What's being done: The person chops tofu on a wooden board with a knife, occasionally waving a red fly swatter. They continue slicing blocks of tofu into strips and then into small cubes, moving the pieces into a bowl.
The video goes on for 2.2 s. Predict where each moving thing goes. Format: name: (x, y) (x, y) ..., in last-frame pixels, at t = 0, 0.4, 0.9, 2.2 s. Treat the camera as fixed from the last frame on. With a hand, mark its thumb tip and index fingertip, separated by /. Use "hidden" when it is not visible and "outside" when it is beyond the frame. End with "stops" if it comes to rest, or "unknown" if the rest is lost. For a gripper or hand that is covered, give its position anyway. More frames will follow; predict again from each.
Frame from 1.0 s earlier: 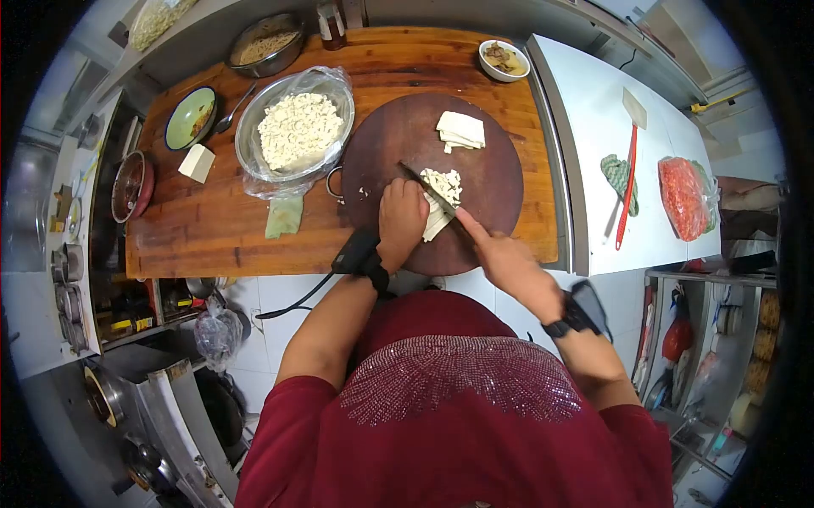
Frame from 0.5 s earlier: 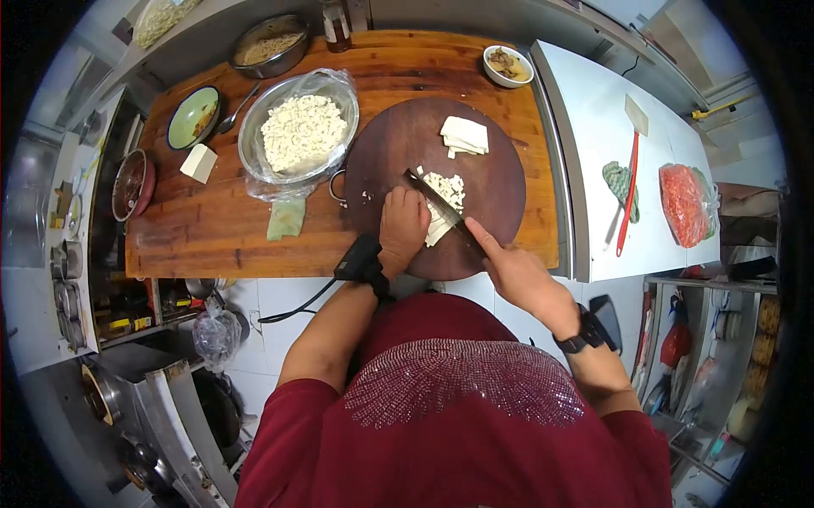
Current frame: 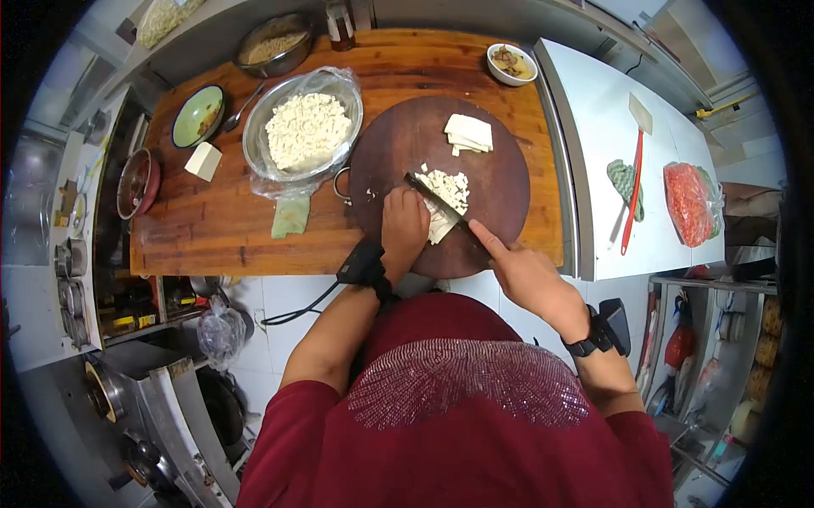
dark-bladed kitchen knife: (441, 204) (431, 194) (428, 199) (426, 218)
left hand: (421, 203)/(417, 198) (417, 201)/(412, 198) (416, 205)/(412, 202) (400, 218)/(397, 212)
right hand: (503, 267)/(474, 222) (491, 254)/(464, 210) (488, 254)/(460, 212) (490, 272)/(457, 234)

